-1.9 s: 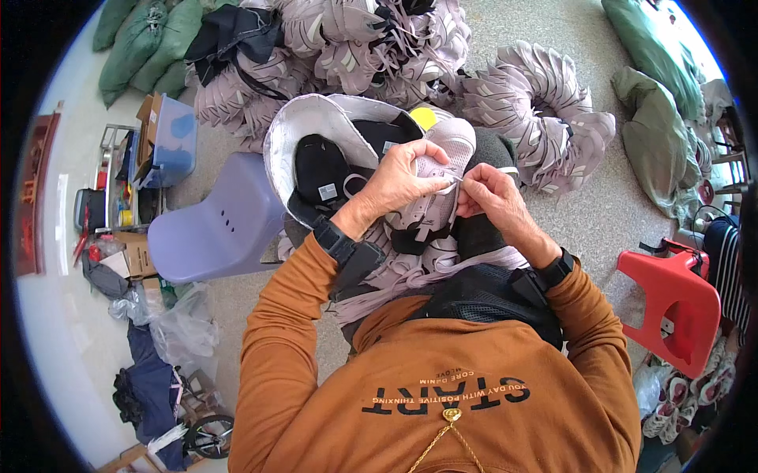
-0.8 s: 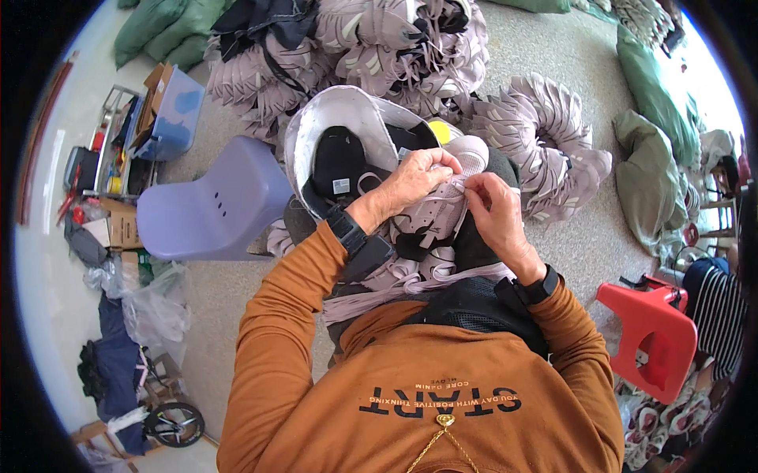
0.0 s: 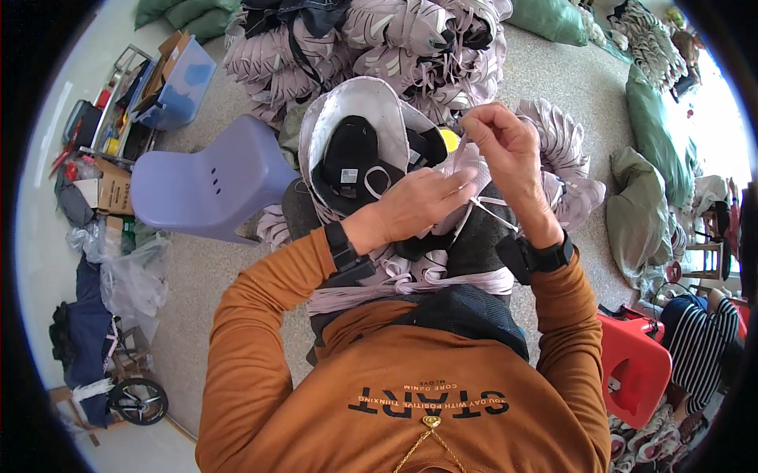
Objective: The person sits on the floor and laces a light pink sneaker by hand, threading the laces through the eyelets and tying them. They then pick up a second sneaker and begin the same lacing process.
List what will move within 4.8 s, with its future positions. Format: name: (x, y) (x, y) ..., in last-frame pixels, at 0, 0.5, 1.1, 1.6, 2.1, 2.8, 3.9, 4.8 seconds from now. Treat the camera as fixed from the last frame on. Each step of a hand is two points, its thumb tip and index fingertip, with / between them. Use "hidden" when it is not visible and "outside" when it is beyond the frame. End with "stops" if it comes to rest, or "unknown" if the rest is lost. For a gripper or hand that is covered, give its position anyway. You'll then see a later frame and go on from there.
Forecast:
light pink shoelace: (474, 199) (480, 138) (493, 190) (485, 193) (487, 190) (486, 197) (455, 194) (472, 209)
left hand: (451, 202)/(463, 190) (463, 131)/(479, 122) (416, 181)/(419, 179) (455, 172)/(455, 171) (451, 172)/(451, 168) (436, 190)/(440, 181) (437, 175)/(438, 167) (423, 213)/(425, 209)
right hand: (466, 125)/(465, 124) (471, 180)/(470, 169) (605, 196)/(595, 184) (473, 218)/(464, 199) (443, 207)/(435, 215) (448, 217)/(452, 209) (483, 268)/(480, 280) (565, 213)/(553, 201)

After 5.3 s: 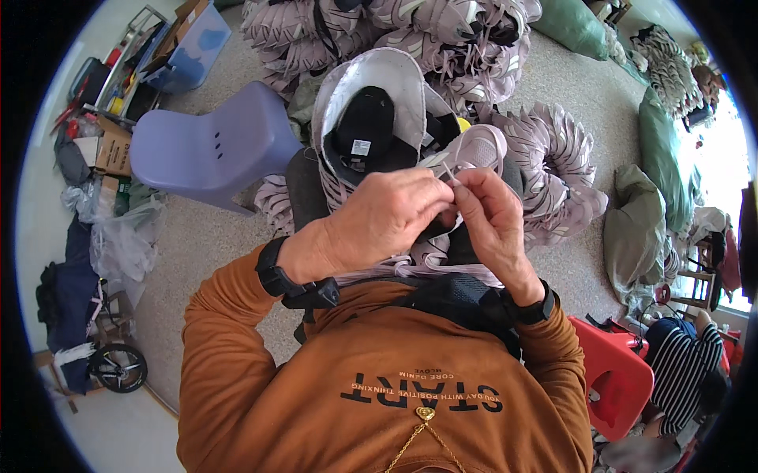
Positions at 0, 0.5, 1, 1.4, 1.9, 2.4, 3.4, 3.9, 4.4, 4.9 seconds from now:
light pink sneaker: (471, 158) (444, 184) (456, 162) (456, 166) (458, 165) (467, 168) (454, 173) stops
light pink shoelace: (452, 173) (445, 190) (455, 181) (469, 179) (472, 179) (453, 191) (474, 197) (470, 196) (438, 224) (445, 213)
left hand: (440, 206)/(450, 198) (381, 162)/(391, 159) (429, 188)/(436, 181) (425, 189)/(434, 187) (434, 194)/(440, 192) (462, 198)/(445, 149) (468, 260)/(471, 252) (469, 258)/(476, 246) (402, 315)/(391, 334) (436, 301)/(426, 316)
right hand: (456, 194)/(449, 187) (477, 184)/(470, 182) (450, 188)/(447, 188) (440, 205)/(436, 208) (446, 212)/(443, 202) (436, 240)/(420, 251) (528, 177)/(526, 173) (498, 129)/(499, 113) (478, 142)/(487, 127) (504, 174)/(503, 165)

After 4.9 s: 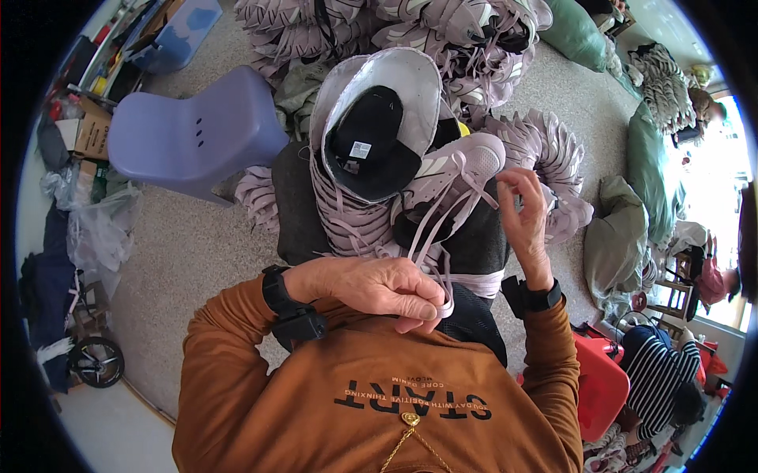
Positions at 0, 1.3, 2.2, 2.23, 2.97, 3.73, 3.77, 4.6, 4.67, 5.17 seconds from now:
light pink shoelace: (444, 225) (429, 252) (421, 268) (421, 272) (449, 263) (458, 204) (458, 204) (465, 176) (454, 174) (455, 188)
left hand: (437, 320)/(424, 332) (362, 340)/(356, 366) (328, 385)/(330, 406) (326, 395)/(329, 414) outside (458, 224)/(449, 215) (459, 224)/(450, 217) (219, 65)/(233, 66) (222, 65)/(239, 65) (445, 225)/(451, 207)
right hand: (503, 186)/(503, 177) (471, 129)/(482, 134) (503, 142)/(511, 137) (505, 155)/(512, 149) (452, 230)/(441, 212) (452, 234)/(443, 233) (453, 235)/(445, 234) (604, 277)/(597, 290) (606, 283)/(598, 292) (597, 313)/(593, 312)

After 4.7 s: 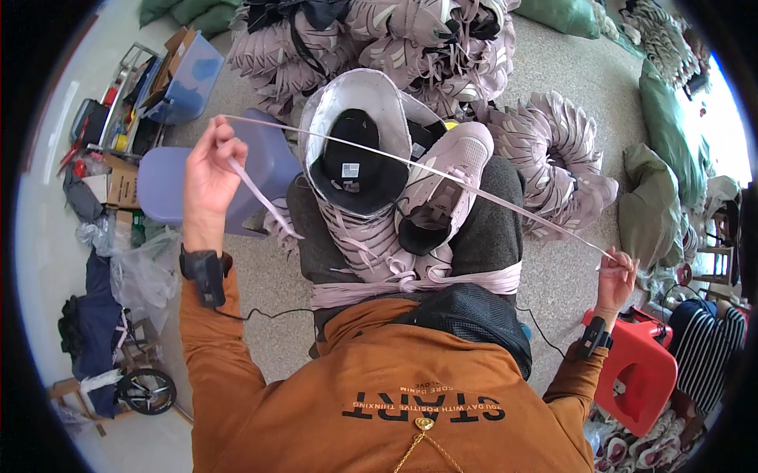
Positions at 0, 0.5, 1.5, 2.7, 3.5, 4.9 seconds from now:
light pink shoelace: (441, 175) (478, 189) (435, 169) (439, 167) (394, 193) (444, 199)
left hand: (216, 119)/(230, 116) (445, 227)/(449, 208) (470, 211)/(467, 192) (464, 199)/(473, 183) (294, 217)/(290, 231) (385, 247)/(387, 245)
right hand: (639, 263)/(632, 273) (639, 297)/(634, 296) (485, 196)/(487, 202) (474, 194)/(485, 192) (477, 202)/(486, 189) (480, 202)/(489, 195)

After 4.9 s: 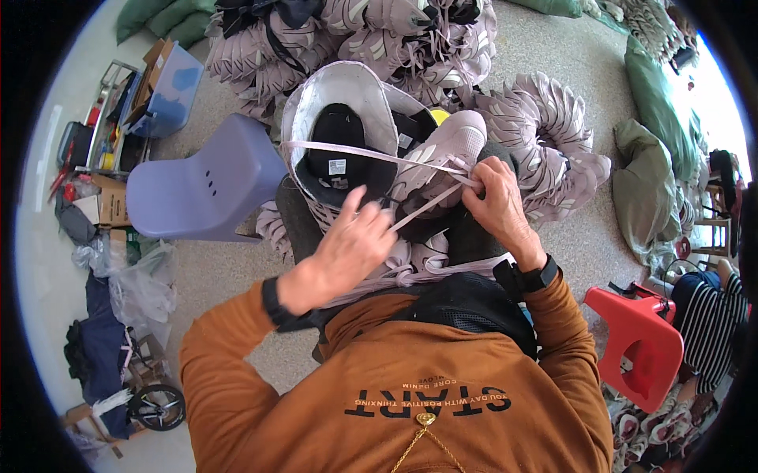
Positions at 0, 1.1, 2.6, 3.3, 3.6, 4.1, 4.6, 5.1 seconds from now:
light pink sneaker: (438, 170) (436, 167) (445, 164) (445, 159) (447, 157) (440, 147) (435, 142) (454, 158)
light pink shoelace: (432, 189) (438, 172) (468, 166) (467, 169) (469, 169) (474, 161) (474, 160) (511, 196)
left hand: (378, 243)/(379, 241) (385, 194)/(394, 181) (439, 144)/(435, 142) (435, 149)/(433, 146) (435, 150)/(433, 149) (423, 179)/(430, 152) (418, 162)/(421, 154) (424, 168)/(427, 144)
right hand: (470, 189)/(478, 181) (484, 151)/(474, 154) (444, 184)/(435, 169) (426, 178)/(426, 168) (425, 179)/(427, 167) (438, 179)/(426, 161) (427, 160)/(423, 170) (592, 275)/(593, 282)

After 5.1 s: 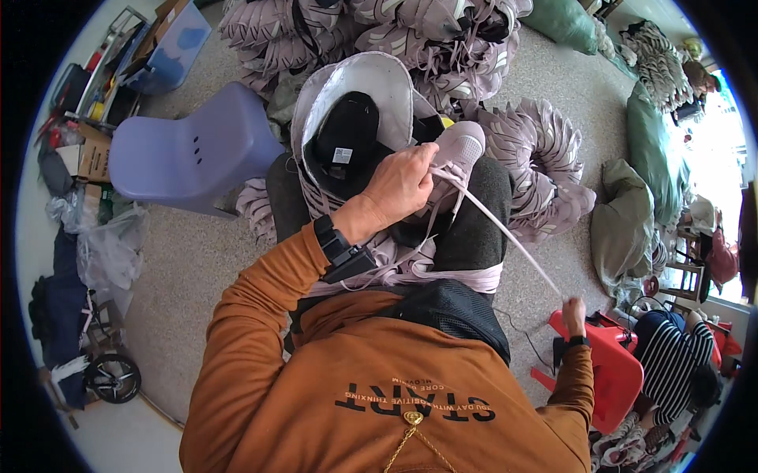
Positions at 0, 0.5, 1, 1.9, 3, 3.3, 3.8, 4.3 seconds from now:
light pink sneaker: (448, 168) (434, 173) (434, 172) (434, 166) (428, 174) stops
light pink shoelace: (480, 208) (451, 193) (442, 200) (431, 228) (427, 177) (426, 184) (422, 169) (422, 166)
left hand: (416, 173)/(423, 151) (425, 166)/(424, 157) (417, 168)/(423, 154) (435, 186)/(437, 175) (425, 219)/(423, 206) (439, 209)/(437, 198) (440, 209)/(440, 197) (440, 210)/(444, 189)
right hand: (550, 291)/(551, 297) (487, 198)/(487, 195) (469, 218)/(471, 226) (417, 260)/(418, 258) (596, 264)/(589, 260) (588, 246)/(584, 237) (451, 203)/(450, 209) (454, 202)/(457, 197)

